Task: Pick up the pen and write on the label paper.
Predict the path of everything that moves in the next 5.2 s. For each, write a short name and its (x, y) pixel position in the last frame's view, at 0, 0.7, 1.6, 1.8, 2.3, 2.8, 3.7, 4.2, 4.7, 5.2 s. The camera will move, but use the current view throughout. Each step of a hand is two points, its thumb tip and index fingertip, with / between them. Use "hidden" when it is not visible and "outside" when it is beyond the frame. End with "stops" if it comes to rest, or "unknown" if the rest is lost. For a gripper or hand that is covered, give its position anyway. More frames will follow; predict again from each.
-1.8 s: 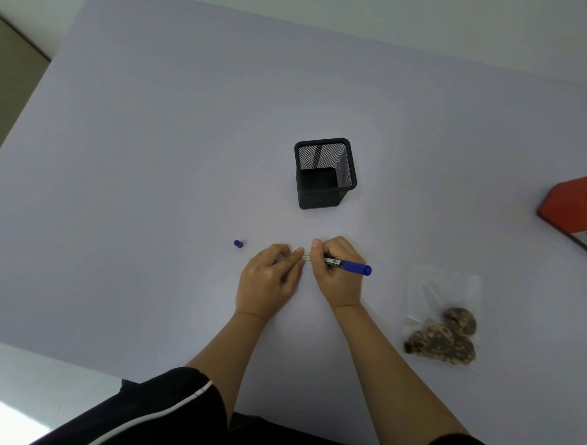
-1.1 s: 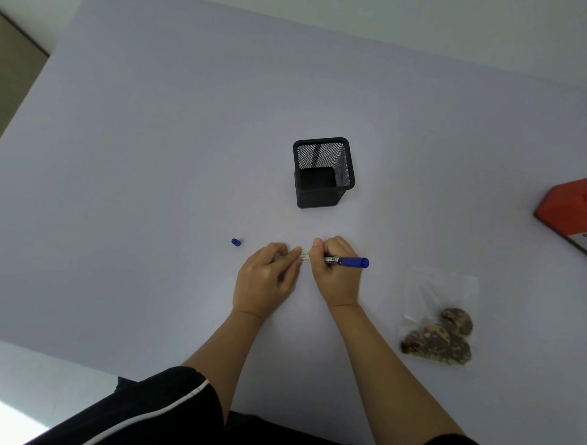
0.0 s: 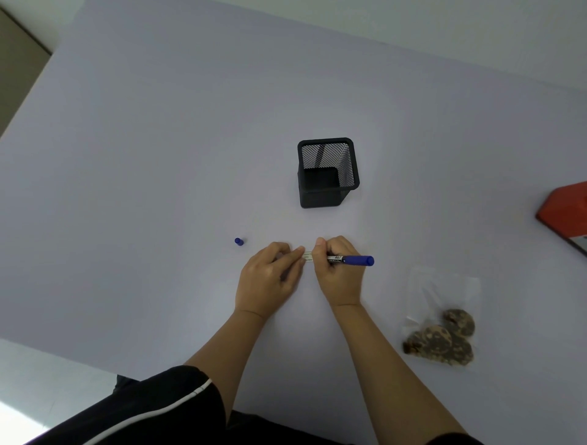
blue marker pen: (344, 260) (344, 258) (348, 257) (348, 257) (346, 258) (348, 258) (347, 257) (354, 253) (407, 266) (411, 253)
left hand: (300, 258)/(299, 248) (299, 259)/(298, 249) (300, 258)/(299, 248) (301, 258)/(300, 248) (300, 259)/(299, 248) (301, 258)/(300, 248) (300, 258)/(299, 248) (300, 259)/(299, 248) (301, 259)/(300, 249) (291, 257)/(288, 239)
right hand: (323, 238)/(324, 260) (323, 238)/(323, 259) (325, 237)/(325, 258) (325, 237)/(326, 258) (325, 237)/(325, 258) (325, 237)/(325, 258) (325, 236)/(326, 258) (334, 231)/(331, 256) (384, 239)/(370, 262) (390, 246)/(384, 250)

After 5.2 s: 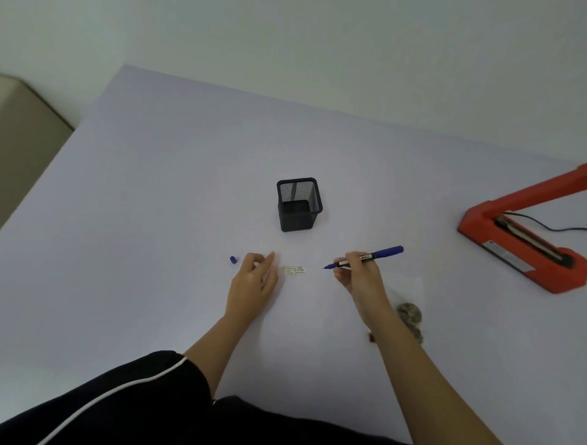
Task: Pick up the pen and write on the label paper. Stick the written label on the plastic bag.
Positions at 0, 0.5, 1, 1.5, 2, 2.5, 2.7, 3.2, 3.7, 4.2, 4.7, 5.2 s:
blue marker pen: (364, 258) (351, 248) (358, 243) (356, 244) (340, 197) (297, 197) (299, 196) stops
small blue pen cap: (233, 260) (262, 255) (307, 249) (315, 252) (302, 213) hidden hidden hidden hidden hidden hidden hidden
small printed label: (294, 270) (294, 270) (294, 270) (294, 270) (294, 270) (294, 270) (294, 270) (294, 270) (298, 264) (304, 247) (306, 251) (306, 253)
left hand: (275, 267)/(272, 255) (250, 251)/(256, 246) (296, 249)/(304, 244) (301, 248)/(309, 250) (290, 211)/(297, 208) (277, 195)/(274, 184) (276, 193)/(272, 181) (289, 274)/(285, 266) (291, 259)/(290, 260) (296, 251)/(291, 234) (291, 257)/(288, 242) (284, 248)/(292, 246)
right hand: (347, 253)/(342, 255) (337, 243)/(339, 244) (343, 239)/(346, 240) (335, 241)/(337, 244) (370, 176)/(368, 173) (300, 180)/(301, 178) (305, 178)/(310, 165) (304, 269)/(303, 253) (306, 260)/(306, 258) (315, 248)/(315, 242) (315, 252)/(316, 244) (317, 253)/(317, 246)

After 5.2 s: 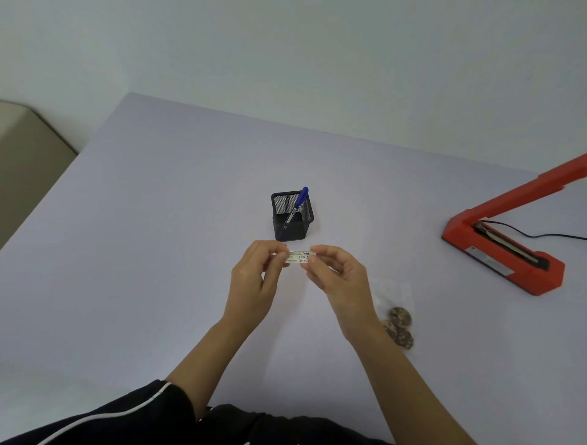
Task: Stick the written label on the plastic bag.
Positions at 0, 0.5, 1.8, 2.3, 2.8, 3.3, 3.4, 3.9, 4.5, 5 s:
small printed label: (299, 257) (297, 261) (261, 259) (293, 274) (398, 297) stops
left hand: (279, 252)/(286, 251) (278, 255)/(286, 259) (242, 259)/(249, 260) (278, 271)/(283, 274) (375, 289)/(378, 293) (377, 292)/(378, 296) (377, 293)/(378, 297) (382, 292)/(381, 294) (383, 295)/(353, 275) (383, 299)/(354, 274)
right hand: (309, 257)/(309, 250) (309, 261)/(303, 252) (298, 270)/(300, 268) (318, 266)/(317, 264) (423, 297)/(420, 297) (406, 298)/(408, 300) (406, 297)/(408, 300) (398, 298)/(409, 303) stops

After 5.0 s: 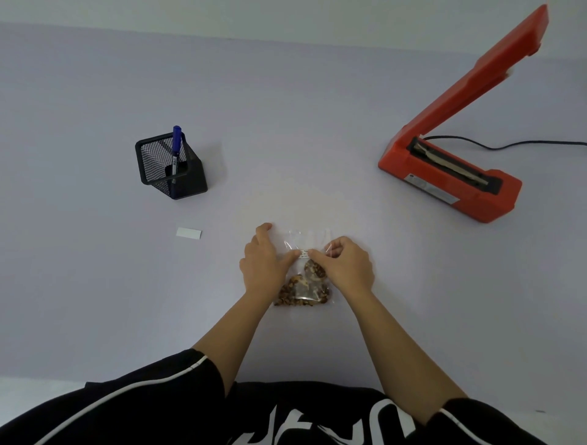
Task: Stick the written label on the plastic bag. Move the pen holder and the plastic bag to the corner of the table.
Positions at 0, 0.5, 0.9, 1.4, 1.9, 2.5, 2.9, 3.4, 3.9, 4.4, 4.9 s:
small printed label: (304, 254) (304, 254) (304, 254) (304, 254) (304, 254) (304, 254) (304, 254) (306, 250) (313, 110) (309, 61) (305, 58)
clear plastic bag of mushrooms: (305, 272) (305, 272) (305, 272) (305, 272) (305, 272) (305, 272) (305, 272) (310, 267) (310, 132) (309, 79) (305, 75)
left hand: (299, 249)/(267, 225) (297, 248)/(265, 224) (295, 259)/(291, 241) (300, 269)/(299, 244) (290, 265)/(292, 241) (294, 265)/(297, 247) (296, 267)/(291, 238) (289, 271)/(274, 249) (284, 125)/(284, 127) (283, 77)/(285, 80) (283, 71)/(270, 64)
right hand: (309, 249)/(326, 251) (310, 249)/(326, 252) (309, 251)/(326, 252) (310, 250)/(327, 251) (311, 250)/(328, 252) (304, 242)/(330, 253) (313, 237)/(330, 252) (308, 282)/(327, 263) (313, 137)/(337, 123) (311, 80)/(334, 71) (315, 74)/(333, 61)

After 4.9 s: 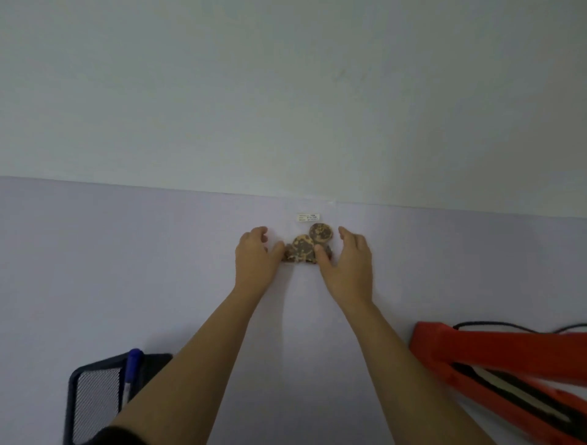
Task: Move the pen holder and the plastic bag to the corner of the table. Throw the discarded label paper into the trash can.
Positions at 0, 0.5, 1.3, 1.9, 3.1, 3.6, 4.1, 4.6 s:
blue marker pen: (129, 380) (129, 380) (220, 237) (261, 179) (250, 188) stops
black mesh pen holder: (108, 395) (108, 395) (212, 253) (251, 196) (243, 200) stops
left hand: (280, 241)/(265, 229) (119, 373)/(59, 351) (226, 250)/(173, 219) (271, 186)/(226, 164) outside outside outside outside
right hand: (317, 247)/(337, 229) (198, 391)/(210, 347) (269, 318)/(293, 284) (276, 314)/(297, 282) outside/(203, 444) outside outside outside

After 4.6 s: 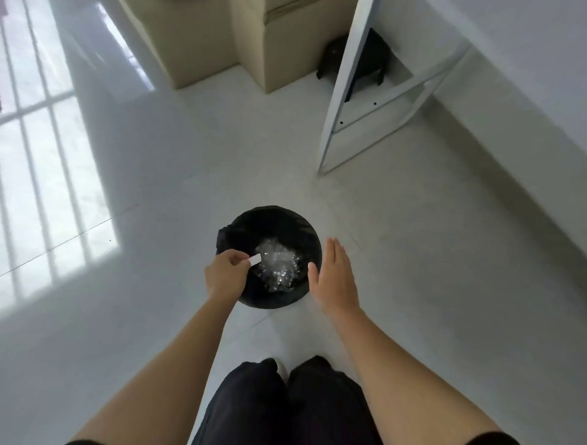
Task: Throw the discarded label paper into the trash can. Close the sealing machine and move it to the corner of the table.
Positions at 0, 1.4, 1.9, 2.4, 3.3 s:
left hand: (243, 263)/(250, 257) outside unknown
right hand: (312, 261)/(331, 236) outside unknown

